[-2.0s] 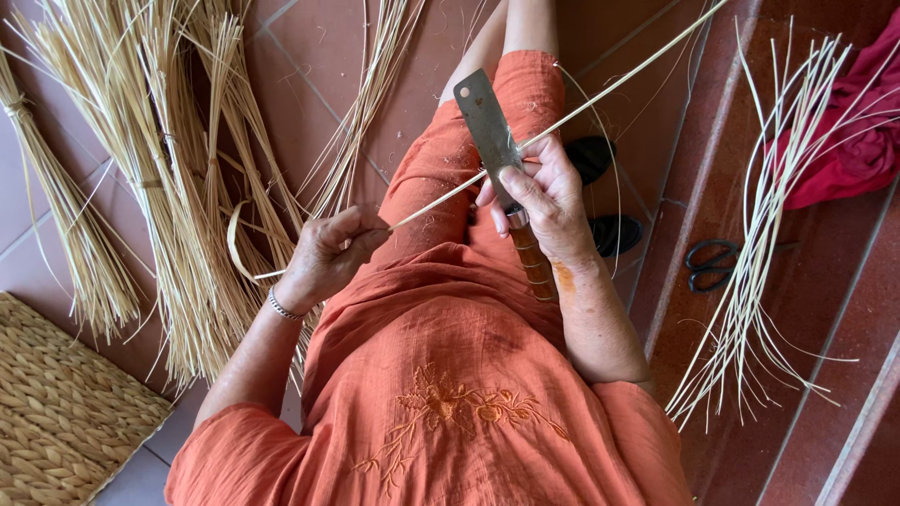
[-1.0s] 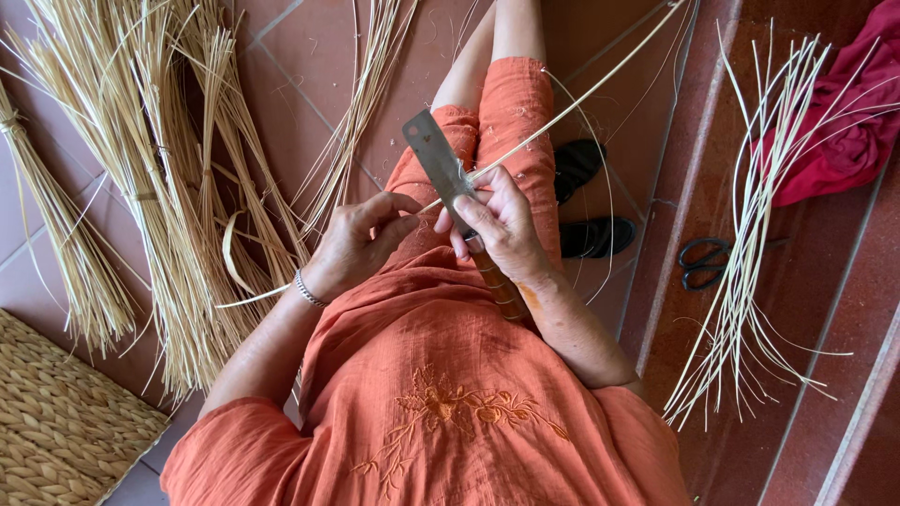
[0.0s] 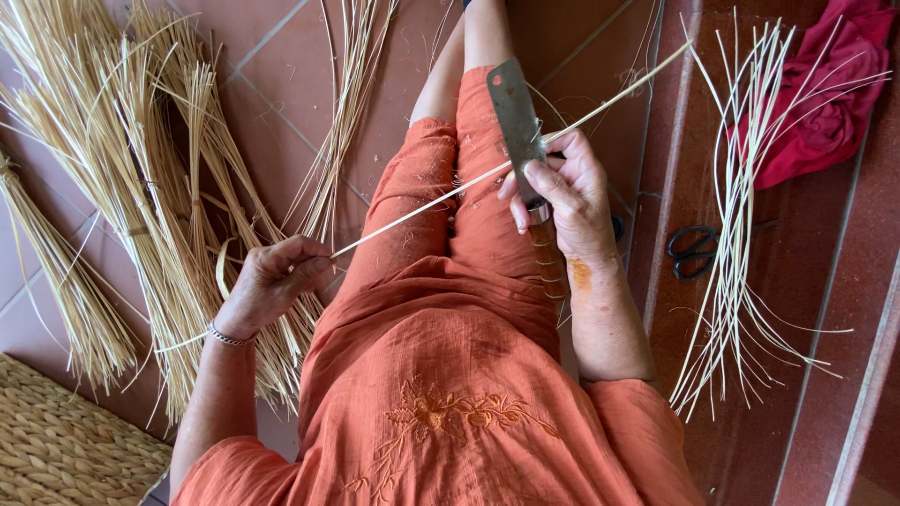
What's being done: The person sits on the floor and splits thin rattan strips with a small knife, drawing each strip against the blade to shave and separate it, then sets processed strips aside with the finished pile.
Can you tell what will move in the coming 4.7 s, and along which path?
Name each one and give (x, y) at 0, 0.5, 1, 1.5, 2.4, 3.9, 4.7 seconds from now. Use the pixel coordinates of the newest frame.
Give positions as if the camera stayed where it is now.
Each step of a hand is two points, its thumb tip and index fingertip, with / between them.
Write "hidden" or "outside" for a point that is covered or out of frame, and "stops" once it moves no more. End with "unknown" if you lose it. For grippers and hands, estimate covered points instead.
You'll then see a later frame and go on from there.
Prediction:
small cleaver knife with wooden handle: (529, 174) (552, 170) (569, 157) (664, 127) (454, 221) (504, 183) (546, 160)
long pale rattan strip: (429, 205) (413, 211) (401, 207) (286, 215) (596, 70) (448, 200) (395, 229)
left hand: (326, 264)/(330, 263) (308, 265)/(311, 259) (293, 262)/(299, 256) (268, 247)/(273, 245) (421, 218)/(421, 206) (364, 266)/(370, 260) (332, 274)/(339, 261)
right hand: (532, 163)/(535, 152) (559, 153)/(561, 139) (576, 138)/(579, 126) (678, 106)/(679, 88) (458, 207)/(451, 189) (511, 169)/(512, 155) (556, 142)/(555, 130)

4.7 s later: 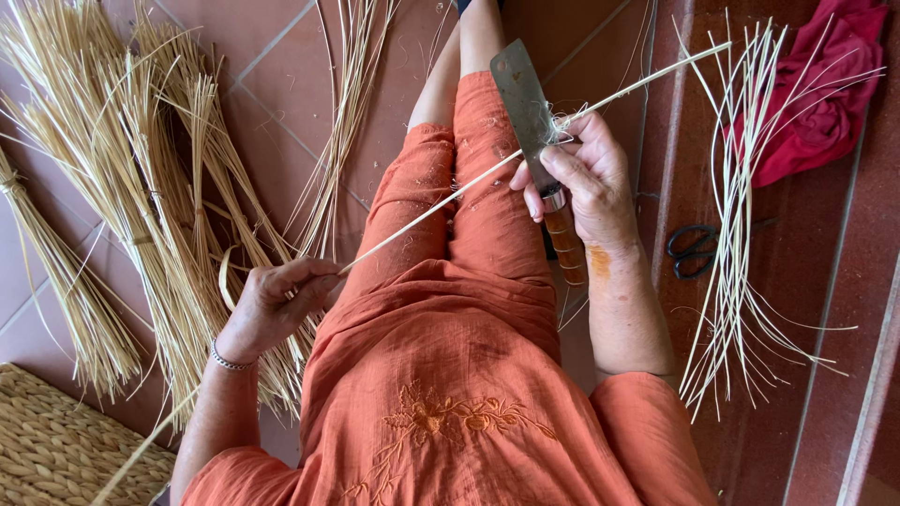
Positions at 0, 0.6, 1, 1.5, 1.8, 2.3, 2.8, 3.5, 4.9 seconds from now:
small cleaver knife with wooden handle: (543, 163) (490, 198) (518, 182) (636, 127) (502, 208) (499, 203) (508, 188) (598, 142) (465, 231)
long pale rattan strip: (394, 235) (363, 256) (333, 289) (291, 297) (283, 309) (290, 315) (300, 309) (283, 312) (480, 158)
left hand: (333, 280)/(340, 267) (404, 243)/(403, 238) (382, 262)/(386, 257) (339, 260)/(345, 257) (358, 251)/(365, 247) (360, 268)/(369, 264) (358, 272)/(366, 269) (352, 258)/(359, 253) (416, 215)/(427, 212)
right hand: (552, 146)/(551, 134) (498, 179)/(499, 166) (524, 166)/(524, 154) (639, 120)/(633, 100) (505, 191)/(496, 151) (498, 184)/(497, 165) (511, 174)/(508, 161) (600, 127)/(603, 115) (467, 217)/(467, 166)

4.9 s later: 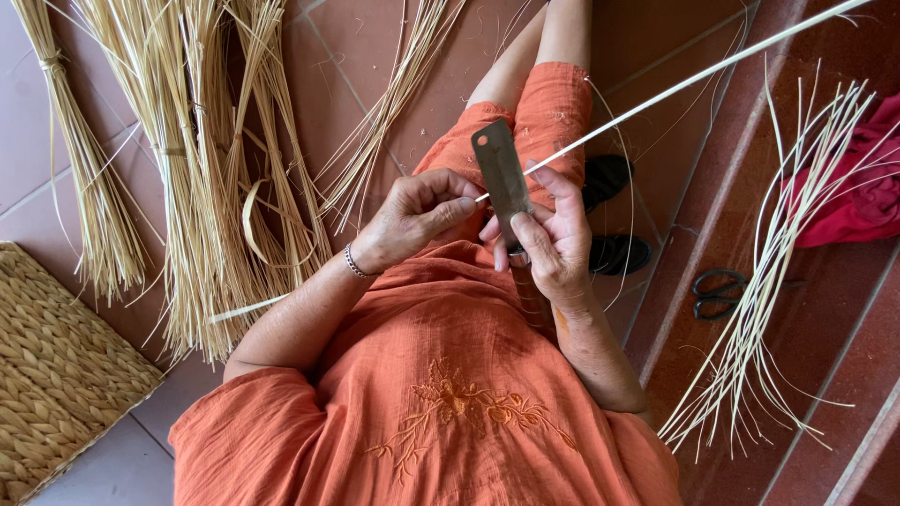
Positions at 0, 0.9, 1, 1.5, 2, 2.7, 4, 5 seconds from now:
small cleaver knife with wooden handle: (515, 231) (606, 210) (543, 241) (517, 237) (564, 226) (540, 214) (598, 173) (506, 234)
long pale rattan strip: (548, 160) (491, 166) (527, 149) (520, 181) (486, 169) (464, 112) (641, 101) (592, 136)
left hand: (467, 202)/(478, 201) (469, 182)/(473, 175) (472, 185)/(475, 175) (480, 201)/(471, 195) (478, 173)/(478, 164) (498, 129)/(509, 133) (459, 188)/(462, 185) (442, 233)/(446, 229)
right hand: (521, 217)/(533, 166) (609, 207)/(632, 166) (555, 231)/(570, 172) (524, 222)/(520, 175) (580, 209)/(586, 149) (552, 169)/(530, 134) (612, 149)/(615, 106) (505, 210)/(504, 195)

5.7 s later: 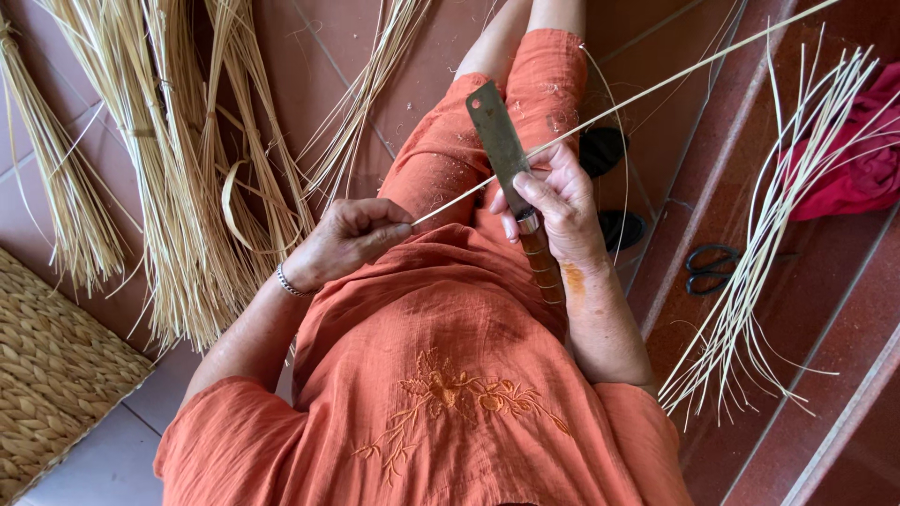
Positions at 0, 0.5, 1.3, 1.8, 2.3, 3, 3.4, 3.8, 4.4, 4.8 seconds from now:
small cleaver knife with wooden handle: (517, 197) (539, 185) (573, 167) (595, 160) (499, 186) (538, 176) (541, 177) (560, 176) (606, 166) (628, 161)
long pale rattan strip: (579, 128) (568, 135) (558, 149) (564, 141) (493, 155) (481, 166) (480, 170) (458, 184) (403, 195) (371, 198)
left hand: (406, 231)/(414, 229) (380, 241)/(390, 239) (336, 243)/(347, 243) (294, 228)/(305, 228) (452, 178)/(448, 169) (436, 192)/(439, 185) (422, 196)/(430, 191) (388, 210)/(398, 205) (334, 220)/(346, 213) (305, 217)/(317, 207)
right hand: (526, 171)/(529, 161) (544, 158)/(549, 149) (583, 147)/(587, 137) (603, 136)/(609, 130) (510, 161)/(515, 151) (543, 156)/(546, 148) (547, 155)/(553, 148) (570, 154)/(574, 148) (613, 147)/(616, 142) (641, 138)/(644, 131)

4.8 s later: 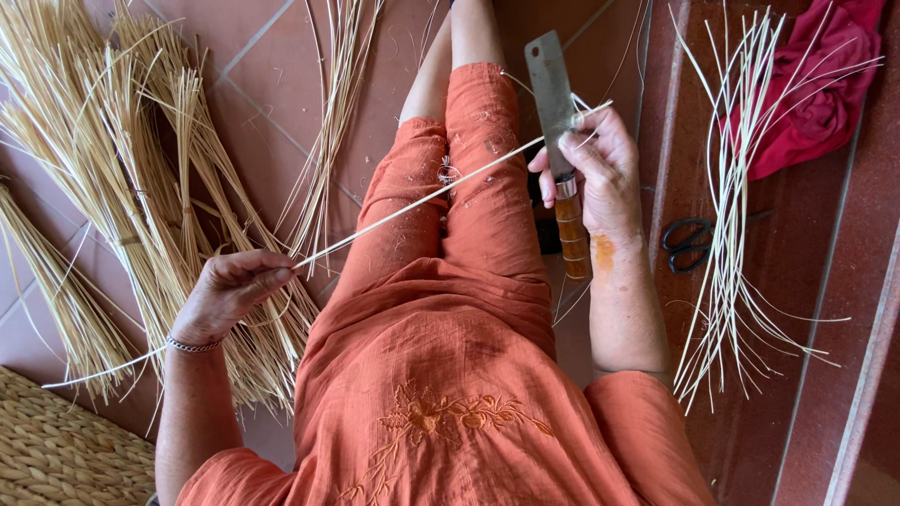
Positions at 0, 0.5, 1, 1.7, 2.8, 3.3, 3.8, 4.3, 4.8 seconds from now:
small cleaver knife with wooden handle: (561, 157) (583, 153) (495, 204) (530, 188) (722, 273) (699, 297) (646, 259) (541, 207) (547, 204)
long pale rattan strip: (337, 246) (274, 245) (437, 177) (474, 158) (773, 251) (736, 255) hidden hidden hidden
left hand: (286, 278)/(295, 266) (268, 254)/(277, 247) (380, 217)/(388, 215) (362, 242)/(373, 234) (362, 220)/(367, 205) (365, 217)/(370, 204) (281, 179)/(284, 175) (334, 190)/(319, 190) (318, 169)/(317, 169)
right hand: (565, 134)/(568, 128) (598, 117)/(582, 102) (499, 182)/(482, 151) (547, 167)/(517, 125) (767, 266)/(775, 248) (741, 282)/(748, 266) (667, 231)/(659, 204) (542, 175)/(522, 156) (548, 174)/(529, 155)

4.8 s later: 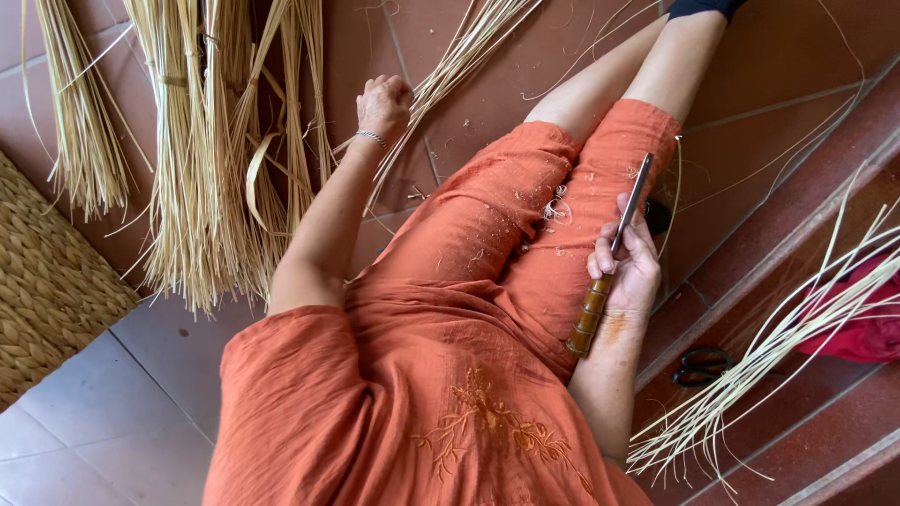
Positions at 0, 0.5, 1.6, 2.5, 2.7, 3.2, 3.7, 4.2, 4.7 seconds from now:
small cleaver knife with wooden handle: (613, 253) (576, 241) (553, 250) (523, 279) (524, 274) (546, 254) (543, 255) (598, 253) (591, 254)
thin tan rattan strip: (436, 70) (552, 83) (663, 160) (573, 173) (557, 175) (536, 187) (517, 201) (592, 203) (607, 204)
left hand: (416, 85)/(414, 84) (461, 153)/(463, 157) (477, 193)/(484, 192) (486, 176)/(479, 168) (489, 185)/(484, 176) (466, 189)/(469, 190) (457, 207)/(458, 209) (411, 194)/(411, 191) (502, 194)/(504, 157)
right hand: (632, 229)/(626, 199) (591, 221)/(585, 177) (563, 229)/(572, 171) (524, 260)/(525, 207) (523, 253)/(526, 201) (550, 230)/(561, 182) (552, 235)/(566, 184) (609, 234)/(622, 192) (604, 240)/(611, 210)

